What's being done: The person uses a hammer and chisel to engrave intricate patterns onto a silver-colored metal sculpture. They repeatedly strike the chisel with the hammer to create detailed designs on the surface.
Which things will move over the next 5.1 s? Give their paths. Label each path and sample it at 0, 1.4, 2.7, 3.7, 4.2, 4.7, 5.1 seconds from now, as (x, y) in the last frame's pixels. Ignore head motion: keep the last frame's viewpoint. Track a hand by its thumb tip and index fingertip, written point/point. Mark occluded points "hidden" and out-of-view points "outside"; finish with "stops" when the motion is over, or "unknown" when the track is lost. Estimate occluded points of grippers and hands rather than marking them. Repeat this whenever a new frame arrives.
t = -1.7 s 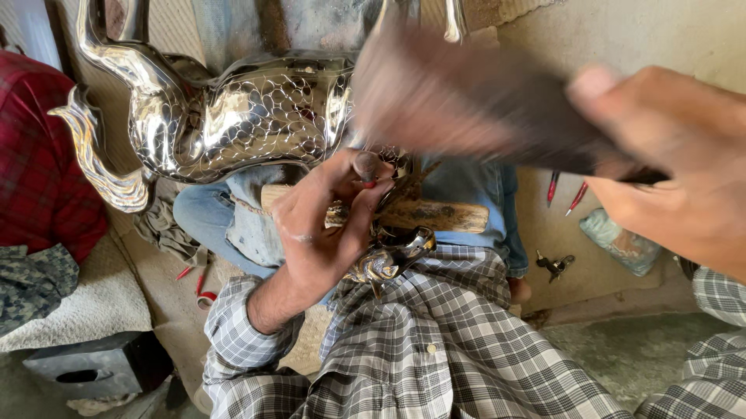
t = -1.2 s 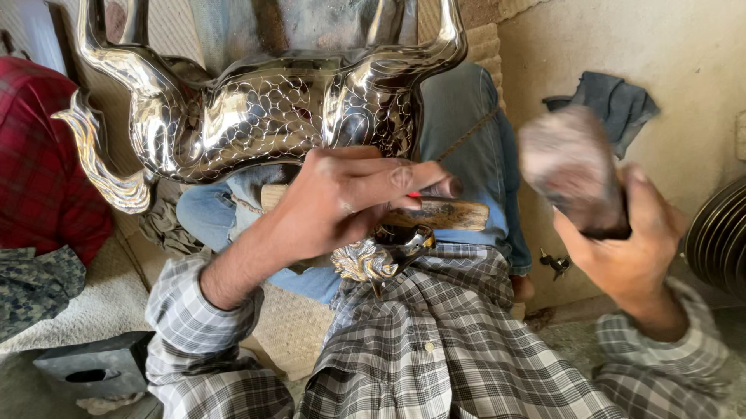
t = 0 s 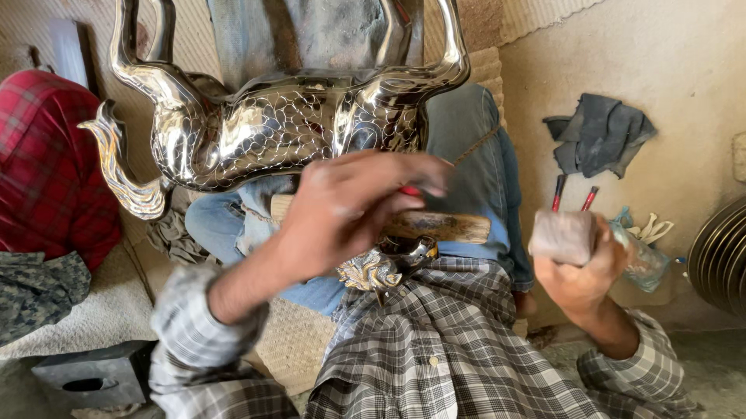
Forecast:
dark wooden mallet bar: (564, 237) (499, 162) (531, 98) (486, 157) (505, 195) (594, 216) (527, 204)
chisel with red grip: (414, 190) (387, 184) (362, 197) (380, 198) (417, 204) (440, 217) (429, 205)
left hand: (412, 189)/(428, 188) (395, 189)/(404, 165) (367, 204)/(367, 175) (383, 202)/(389, 189) (379, 196)/(429, 188) (396, 240)/(441, 205) (385, 199)/(436, 206)
right hand: (550, 233)/(600, 231) (549, 202)/(549, 140) (538, 178)/(554, 88) (576, 181)/(541, 130) (551, 218)/(562, 190) (530, 230)/(550, 221) (524, 226)/(562, 191)

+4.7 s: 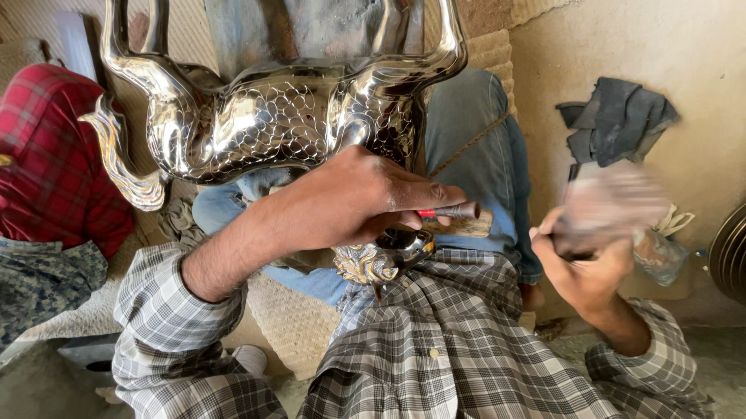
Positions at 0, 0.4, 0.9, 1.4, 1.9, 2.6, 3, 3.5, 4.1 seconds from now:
dark wooden mallet bar: (606, 212) (535, 198) (530, 160) (512, 170) (527, 161) (542, 151) (598, 75) (388, 176) (427, 131)
chisel with red grip: (443, 212) (431, 200) (340, 219) (318, 190) (334, 177) (332, 199) (331, 201) (344, 199) (359, 198)
silver animal sculpture: (289, 121) (289, 121) (289, 121) (277, 131) (280, 128) stops
thin twisted rope: (460, 151) (460, 151) (460, 151) (366, 241) (361, 186) (365, 180) stops
left hand: (398, 235)/(445, 200) (386, 194)/(437, 202) (318, 230)/(327, 214) (303, 196)/(300, 179) (316, 188)/(313, 169) (353, 207)/(314, 174) (354, 206)/(311, 174) (355, 215)/(344, 201) (366, 206)/(351, 176)
right hand: (538, 226)/(560, 216) (533, 221)/(573, 185) (539, 175)/(559, 138) (422, 217)/(425, 195) (438, 156)/(443, 128) (549, 168)/(558, 140) (548, 162)/(588, 90) (513, 177)/(429, 161) (532, 175)/(484, 102)

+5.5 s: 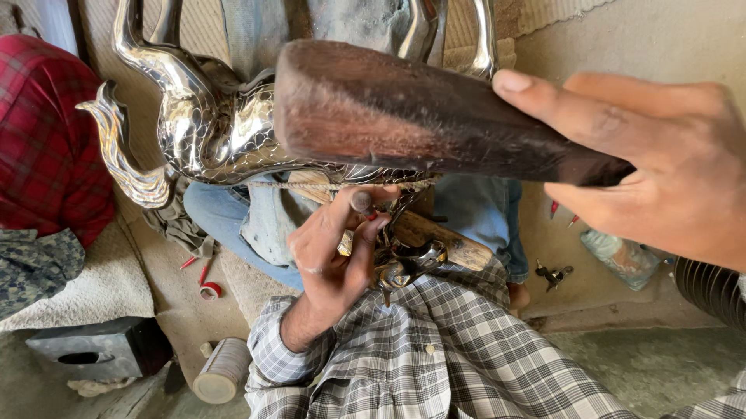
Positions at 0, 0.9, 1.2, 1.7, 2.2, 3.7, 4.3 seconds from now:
dark wooden mallet bar: (443, 120) (447, 112) (441, 118) (416, 173) (429, 128) (555, 232) (514, 242)
chisel with red grip: (366, 208) (330, 245) (351, 211) (358, 221) (350, 214) (462, 233) (374, 267)
left hand: (375, 215)/(371, 187) (346, 254)/(306, 239) (367, 220)/(341, 188) (367, 223)/(337, 197) (368, 224)/(339, 195) (401, 225)/(470, 215) (359, 271)/(368, 255)
right hand: (556, 170)/(500, 84) (559, 163)/(507, 79) (560, 157)/(501, 92) (560, 179)/(469, 144) (576, 149)/(487, 108) (542, 236)/(608, 223) (538, 254)/(524, 224)

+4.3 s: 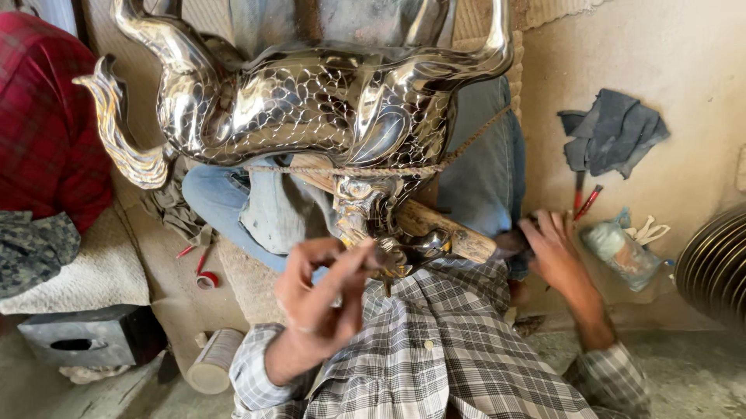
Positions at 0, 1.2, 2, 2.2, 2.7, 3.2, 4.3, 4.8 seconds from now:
dark wooden mallet bar: (513, 242) hidden hidden hidden hidden hidden (531, 229) (667, 101)
chisel with red grip: (371, 258) (418, 199) (419, 207) (420, 208) (418, 206) (461, 196) (339, 219) (351, 203)
left hand: (355, 262)/(364, 244) (410, 275)/(406, 269) (411, 271)/(407, 268) (412, 271)/(407, 269) (412, 272)/(409, 270) (383, 298)/(374, 284) (364, 228)/(344, 201) (373, 211)/(348, 176)
right hand: (537, 255)/(523, 224) (392, 225)/(389, 222) (381, 234)/(380, 226) (383, 234)/(382, 226) (392, 240)/(386, 228) (420, 222)/(428, 222) (552, 237)/(548, 206) (577, 203)/(611, 156)

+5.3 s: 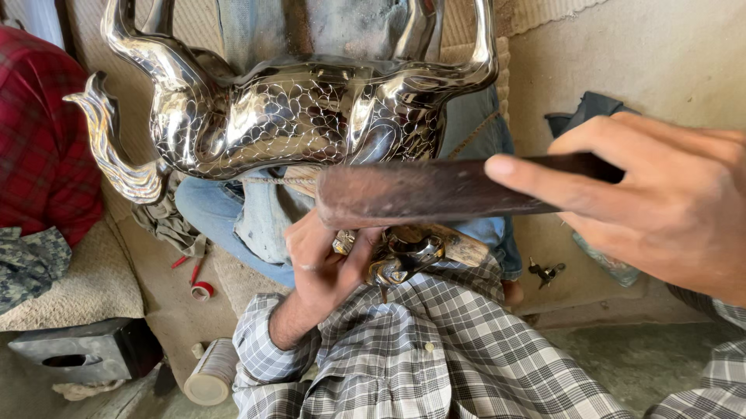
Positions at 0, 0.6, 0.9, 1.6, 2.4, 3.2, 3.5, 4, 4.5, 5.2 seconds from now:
dark wooden mallet bar: (455, 190) (474, 165) (481, 127) (446, 131) (441, 167) (461, 160) (462, 155) (452, 158) (456, 164) (463, 162)
chisel with red grip: (369, 209) (384, 210) (360, 203) (353, 202) (346, 216) (369, 205) (376, 210) (372, 207) (380, 206) (382, 203)
left hand: (376, 220)/(373, 208) (386, 214)/(384, 198) (376, 218)/(368, 180) (369, 212)/(347, 170) (358, 219)/(331, 196) (380, 207)/(364, 176) (385, 211)/(376, 190) (388, 212)/(377, 206) (390, 206)/(384, 188) (390, 211)/(383, 186)
right hand: (561, 204)/(508, 171) (555, 196)/(527, 142) (588, 192)/(548, 164) (567, 170)/(500, 107) (566, 193)/(496, 142) (552, 179)/(514, 132) (561, 181)/(539, 134) (550, 178)/(490, 134) (570, 174)/(499, 148) (571, 167)/(504, 139)

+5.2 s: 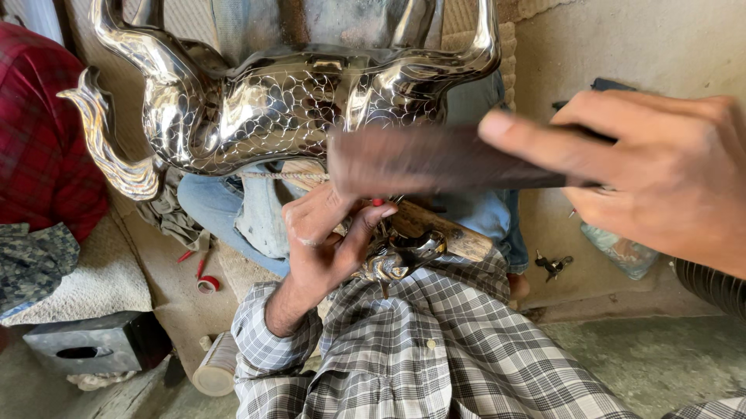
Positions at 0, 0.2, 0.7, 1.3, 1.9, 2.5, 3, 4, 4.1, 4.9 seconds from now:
dark wooden mallet bar: (460, 158) (461, 161) (477, 146) (483, 143) (484, 137) (482, 131) (621, 82) (550, 147) (550, 147) (579, 166)
chisel with red grip: (378, 201) (377, 203) (377, 200) (365, 194) (373, 194) (377, 191) (269, 228) (334, 219) (318, 225) (459, 189)
silver animal sculpture: (302, 109) (302, 109) (302, 109) (302, 109) (302, 109) (302, 109) (302, 109) (288, 117) (292, 125) (292, 125)
thin twisted rope: (289, 176) (289, 176) (289, 176) (289, 176) (289, 176) (289, 176) (289, 176) (373, 218) (376, 219) hidden
left hand: (386, 209)/(378, 184) (389, 209)/(381, 183) (385, 207)/(378, 179) (377, 202)/(355, 158) (380, 204)/(369, 161) (383, 209)/(378, 175) (291, 227)/(270, 210) (321, 221)/(324, 208) (315, 223)/(319, 214) (439, 194)/(484, 175)
right hand: (573, 162)/(502, 134) (572, 160)/(494, 134) (583, 168)/(534, 132) (598, 161)/(541, 115) (563, 176)/(537, 110) (566, 175)/(533, 97) (570, 128)/(606, 96) (475, 202)/(473, 177) (499, 189)/(506, 164) (559, 197)/(581, 177)

